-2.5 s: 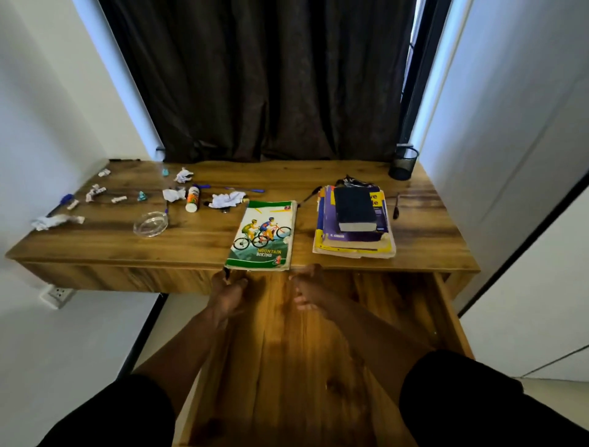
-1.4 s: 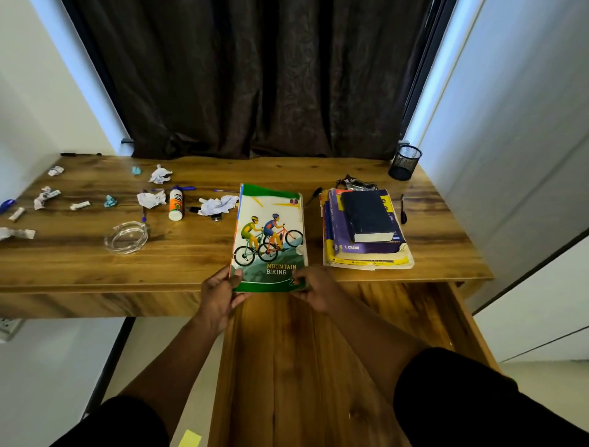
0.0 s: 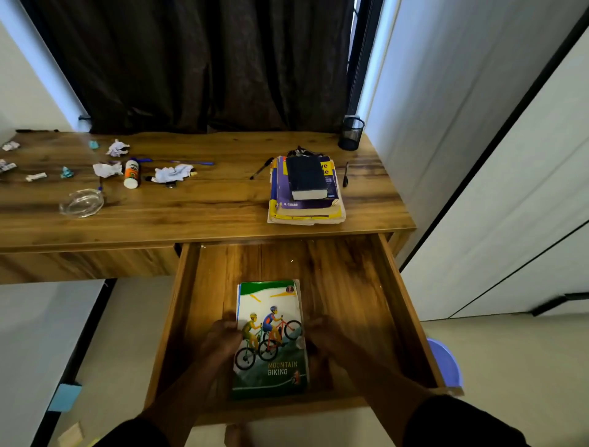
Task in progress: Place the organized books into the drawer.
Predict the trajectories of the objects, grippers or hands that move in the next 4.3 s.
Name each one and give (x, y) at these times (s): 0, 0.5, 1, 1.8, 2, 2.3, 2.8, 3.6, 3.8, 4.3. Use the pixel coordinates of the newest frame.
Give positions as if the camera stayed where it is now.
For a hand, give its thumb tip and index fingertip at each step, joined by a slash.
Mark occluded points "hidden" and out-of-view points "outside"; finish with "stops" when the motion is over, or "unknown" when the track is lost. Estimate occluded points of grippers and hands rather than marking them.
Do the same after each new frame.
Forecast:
green Mountain Biking notebooks: (270, 337) (268, 324) stops
stack of purple, yellow and black books: (306, 188) (306, 188) (304, 186) (306, 191) (305, 199) (306, 209) (303, 219) (304, 221) (304, 222) (321, 261)
left hand: (240, 330)/(244, 329) (257, 219)/(250, 219) (288, 175)/(285, 194) (305, 181)/(293, 189) (304, 187)/(296, 195) (303, 200)/(291, 206) (300, 211)/(275, 220) (297, 205)/(284, 209) (297, 211)/(279, 208) (315, 268)/(301, 260)
right hand: (301, 339)/(303, 332) (324, 208)/(337, 211) (320, 173)/(334, 191) (320, 181)/(329, 199) (318, 187)/(331, 205) (318, 196)/(337, 211) (323, 203)/(341, 219) (321, 206)/(323, 206) (320, 212)/(331, 211) (341, 266)/(338, 253)

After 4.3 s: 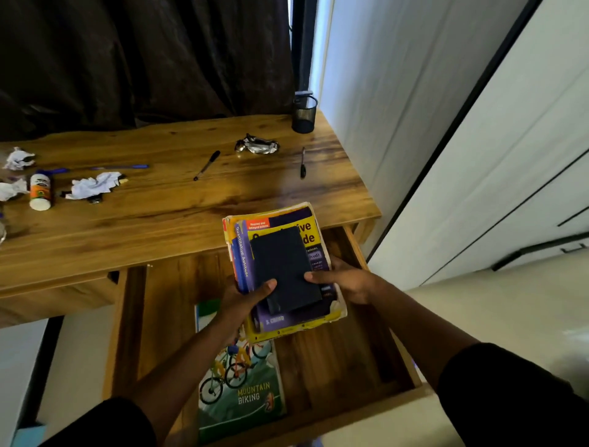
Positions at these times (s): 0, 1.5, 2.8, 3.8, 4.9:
green Mountain Biking notebooks: (238, 371) (238, 371) (228, 363) (239, 367) (237, 349)
stack of purple, yellow and black books: (284, 271) (321, 333) (324, 333) (324, 336) (317, 324)
left hand: (275, 286)/(261, 274) (321, 345)/(297, 333) (264, 317)/(242, 290) (250, 341)/(227, 300) outside/(268, 372)
right hand: (305, 280)/(301, 262) (338, 340)/(335, 321) (292, 306)/(293, 297) (297, 325)/(298, 316) (287, 442)/(252, 381)

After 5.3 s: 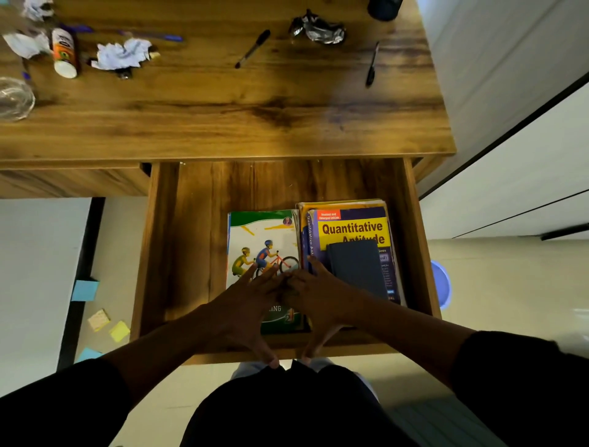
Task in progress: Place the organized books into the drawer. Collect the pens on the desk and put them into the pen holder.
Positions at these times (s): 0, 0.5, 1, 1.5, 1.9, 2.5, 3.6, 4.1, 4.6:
wooden desk drawer: (283, 258) (284, 241) (282, 211) (280, 191) (279, 184) (283, 172) (289, 165) (285, 159) hidden
left hand: (281, 356)/(296, 281) (281, 322)/(289, 245) (281, 261)/(266, 181) (279, 206)/(252, 127) (272, 197)/(256, 128) (276, 166)/(256, 135) (273, 165)/(254, 146) (277, 158)/(260, 154) (246, 104)/(249, 108)
right hand: (301, 353)/(274, 291) (299, 321)/(276, 255) (297, 262)/(288, 188) (295, 209)/(302, 137) (297, 195)/(299, 132) (294, 173)/(301, 134) (302, 166)/(309, 135) (285, 142)/(288, 117) (325, 86)/(331, 93)

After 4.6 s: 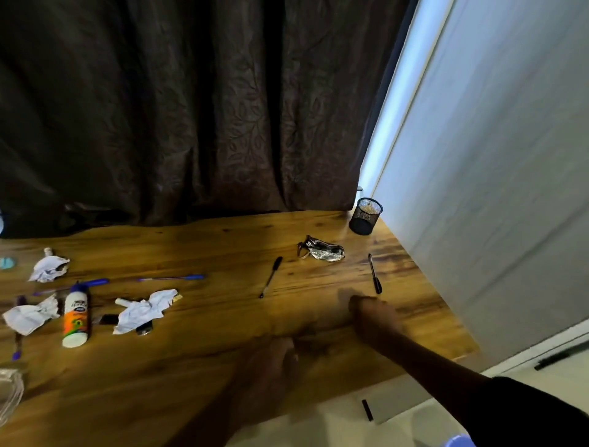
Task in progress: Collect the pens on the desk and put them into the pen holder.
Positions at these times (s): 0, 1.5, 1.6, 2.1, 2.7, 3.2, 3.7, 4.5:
black capped pen: (375, 275) (275, 321) (263, 327) (225, 319) (208, 320) (185, 353) (179, 317) (92, 343)
black capped pen: (271, 277) (271, 277) (272, 276) (263, 273) (203, 315) (169, 353) (165, 311) hidden
blue capped pen: (172, 277) (172, 277) (172, 277) (172, 277) (172, 277) (173, 272) (142, 275) (65, 333)
left hand: (298, 358)/(294, 354) (285, 305)/(290, 309) (273, 306)/(281, 309) (229, 293)/(240, 297) (191, 293)/(207, 296) (169, 320)/(182, 329) (134, 283)/(171, 287) (39, 309)/(87, 306)
right hand: (353, 310)/(357, 312) (287, 280)/(286, 277) (278, 271)/(282, 271) (258, 265)/(265, 259) (198, 260)/(197, 258) (189, 274)/(195, 273) (129, 231)/(135, 243) (94, 284)/(96, 276)

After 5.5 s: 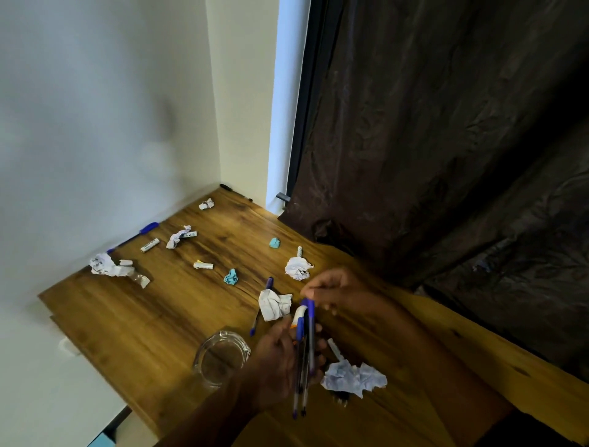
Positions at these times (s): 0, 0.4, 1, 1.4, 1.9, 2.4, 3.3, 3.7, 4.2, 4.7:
black capped pen: (304, 364) (284, 359) (260, 348) (278, 377) (294, 423) (221, 390) (133, 306) (139, 298) (158, 287) (169, 275)
blue capped pen: (298, 364) (276, 367) (255, 360) (271, 382) hidden hidden hidden hidden hidden hidden
blue capped pen: (309, 350) (281, 365) (259, 357) (276, 379) hidden hidden hidden hidden hidden hidden
blue capped pen: (260, 307) (260, 307) (257, 296) (261, 256) (290, 404) (223, 383) (137, 305) (141, 295) (158, 282) hidden
blue capped pen: (134, 237) (134, 237) (134, 237) (134, 237) (134, 237) (134, 237) (133, 240) (141, 235) (176, 251) (174, 273)
left hand: (296, 318)/(328, 333) (274, 320)/(302, 330) (247, 321)/(277, 329) (259, 334)/(295, 346) (268, 366)/(308, 376) (205, 341)/(238, 348) (120, 275)/(150, 279) (124, 269)/(154, 272) (138, 258)/(170, 262) (150, 247)/(181, 249)
right hand: (307, 290)/(305, 294) (278, 275)/(282, 275) (269, 272)/(271, 263) (278, 229)/(281, 222) (264, 346)/(267, 341) (226, 285)/(224, 278) (155, 229)/(143, 225) (156, 217)/(150, 218) (158, 222)/(151, 219) (203, 216)/(203, 211)

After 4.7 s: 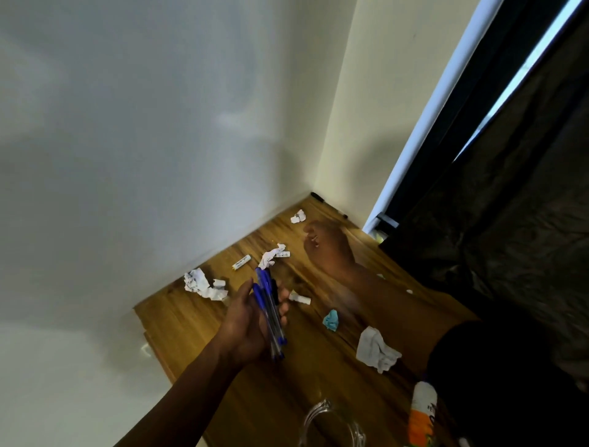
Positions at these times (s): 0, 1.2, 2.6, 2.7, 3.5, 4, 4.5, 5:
black capped pen: (273, 315) (272, 282) outside outside outside outside outside outside
blue capped pen: (272, 307) (272, 280) hidden hidden hidden hidden hidden hidden
black capped pen: (329, 205) (329, 207) outside outside hidden hidden hidden hidden
left hand: (256, 277)/(286, 283) (257, 249)/(285, 257) outside outside outside outside unknown
right hand: (306, 239)/(304, 231) (339, 217)/(337, 215) outside/(553, 441) outside outside outside outside outside

